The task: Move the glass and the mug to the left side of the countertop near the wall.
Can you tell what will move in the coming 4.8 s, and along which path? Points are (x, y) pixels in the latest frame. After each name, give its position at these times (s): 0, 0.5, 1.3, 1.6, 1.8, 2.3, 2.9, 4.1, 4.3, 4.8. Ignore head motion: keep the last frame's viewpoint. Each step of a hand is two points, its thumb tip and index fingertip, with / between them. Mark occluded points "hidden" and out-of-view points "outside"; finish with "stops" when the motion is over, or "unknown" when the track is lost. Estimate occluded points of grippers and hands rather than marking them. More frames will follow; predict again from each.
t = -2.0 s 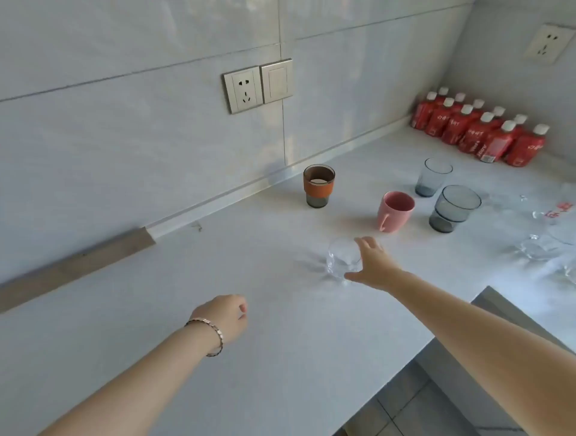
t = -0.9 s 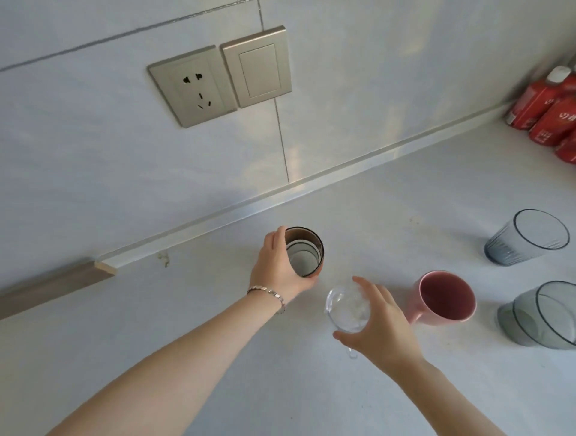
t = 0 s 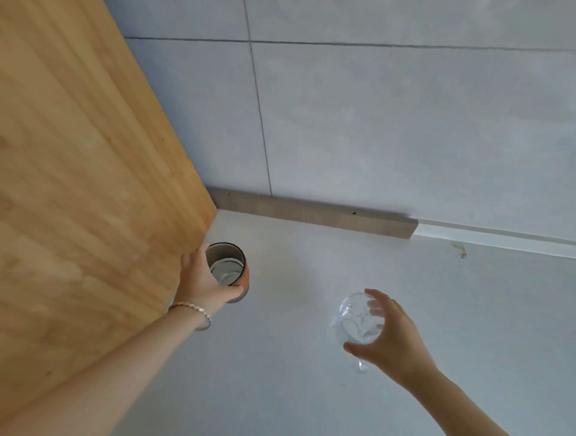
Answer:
smoky glass with orange band: (229, 270) (228, 215) (227, 207) (222, 213) stops
small clear glass mug: (359, 320) (285, 257) (257, 216) stops
pink ceramic mug: outside outside outside outside outside outside outside (332, 286) (303, 241) (302, 214)
wide grey glass tumbler: outside outside outside outside outside outside outside (463, 336) (399, 306) (356, 257)
left hand: (243, 287)/(213, 243) (238, 217)/(209, 190) (228, 235)/(216, 198) (284, 270)/(283, 272) (372, 309)/(372, 312) outside outside (353, 305)/(337, 265) (315, 259)/(301, 227) (312, 227)/(295, 200)
right hand: (345, 349)/(362, 289) (266, 271)/(291, 232) (261, 255)/(277, 241) (347, 316)/(352, 302) (460, 369)/(460, 352) outside outside (442, 361)/(461, 290) (381, 329)/(408, 270) (342, 281)/(373, 236)

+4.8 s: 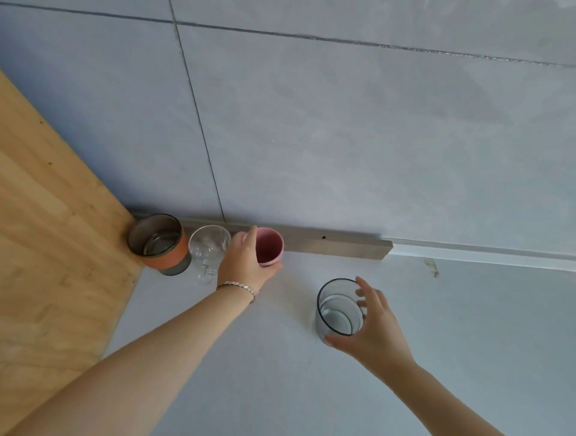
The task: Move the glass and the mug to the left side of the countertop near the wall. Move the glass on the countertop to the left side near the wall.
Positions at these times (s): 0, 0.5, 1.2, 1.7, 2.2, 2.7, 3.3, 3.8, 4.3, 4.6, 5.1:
wide grey glass tumbler: (340, 310) (309, 248) (311, 256) stops
ribbed blue-grey glass: outside outside outside outside outside outside outside outside (537, 417) (383, 315) (356, 257)
clear glass mug: outside outside outside outside outside outside outside outside (378, 386) (258, 378) (202, 382)
left hand: (280, 263)/(257, 228) (278, 265)/(256, 225) (410, 366)/(417, 376) outside outside outside outside outside (435, 429)/(392, 366) (288, 411)/(257, 352) (224, 408)/(196, 356)
right hand: (323, 337)/(354, 273) (290, 269)/(337, 228) (510, 413)/(498, 383) outside outside outside unknown

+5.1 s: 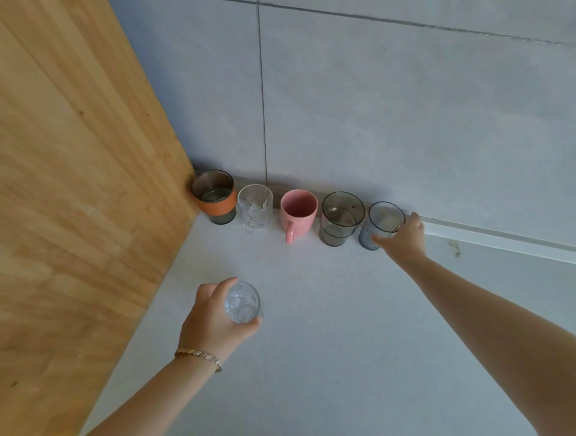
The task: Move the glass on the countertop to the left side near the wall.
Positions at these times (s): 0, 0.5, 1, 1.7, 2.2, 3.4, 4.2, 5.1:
clear glass mug: (242, 304) (196, 239) (195, 239) hidden hidden hidden (195, 240) (195, 240)
left hand: (261, 319)/(241, 280) (210, 245)/(191, 228) (213, 242)/(190, 227) outside outside outside outside outside/(263, 429)
right hand: (375, 238)/(410, 215) (346, 298)/(347, 290) (357, 309)/(354, 301) outside unknown

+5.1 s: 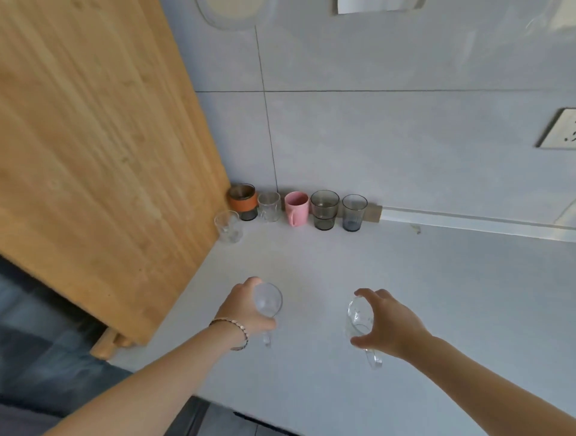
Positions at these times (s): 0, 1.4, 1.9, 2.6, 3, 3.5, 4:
clear glass mug: (266, 303) (262, 228) (253, 229) stops
clear faceted glass mug: (361, 320) (284, 237) stops
left hand: (274, 322)/(261, 279) (260, 231)/(260, 207) (292, 244)/(294, 245) outside outside outside outside
right hand: (350, 338)/(352, 288) (266, 236)/(285, 210) (323, 266)/(330, 269) outside unknown

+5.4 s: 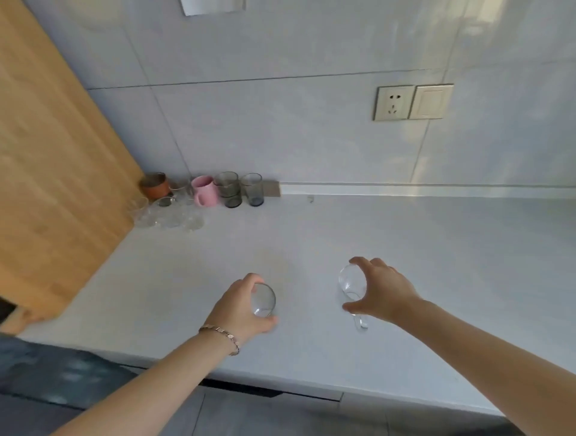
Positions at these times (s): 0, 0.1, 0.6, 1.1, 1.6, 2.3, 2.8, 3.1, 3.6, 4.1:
clear glass with red lettering: (262, 300) (222, 300) (178, 257) (206, 209) (219, 208) hidden hidden hidden hidden hidden
clear round glass mug: (354, 288) (312, 284) (248, 255) (248, 234) (239, 217) (238, 213) stops
left hand: (276, 318)/(265, 283) (232, 314)/(223, 281) (183, 262)/(170, 242) (208, 210)/(201, 198) (217, 209)/(213, 196) (217, 219)/(216, 199) (329, 274)/(327, 274) (523, 426)/(515, 424) outside outside
right hand: (343, 307)/(347, 260) (299, 304)/(306, 259) (234, 266)/(243, 235) (234, 237)/(246, 214) (225, 220)/(242, 198) (240, 234)/(256, 230) (360, 320)/(380, 316) outside unknown

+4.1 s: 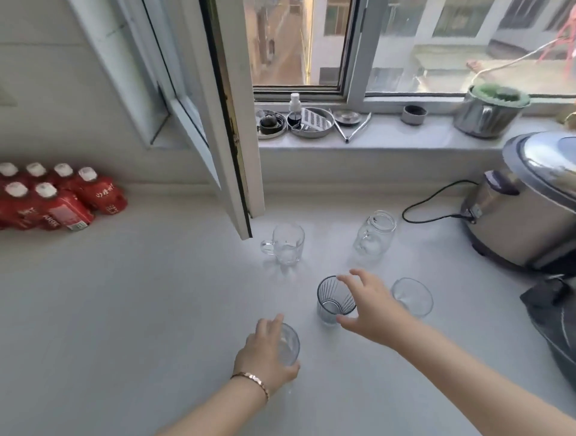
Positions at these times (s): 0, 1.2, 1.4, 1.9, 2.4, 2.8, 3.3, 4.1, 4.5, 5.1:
clear patterned glass mug: (284, 344) outside hidden hidden hidden hidden hidden hidden hidden hidden
ribbed blue-grey glass: (336, 299) outside hidden hidden hidden hidden hidden hidden hidden hidden
right hand: (334, 313)/(335, 271) outside unknown

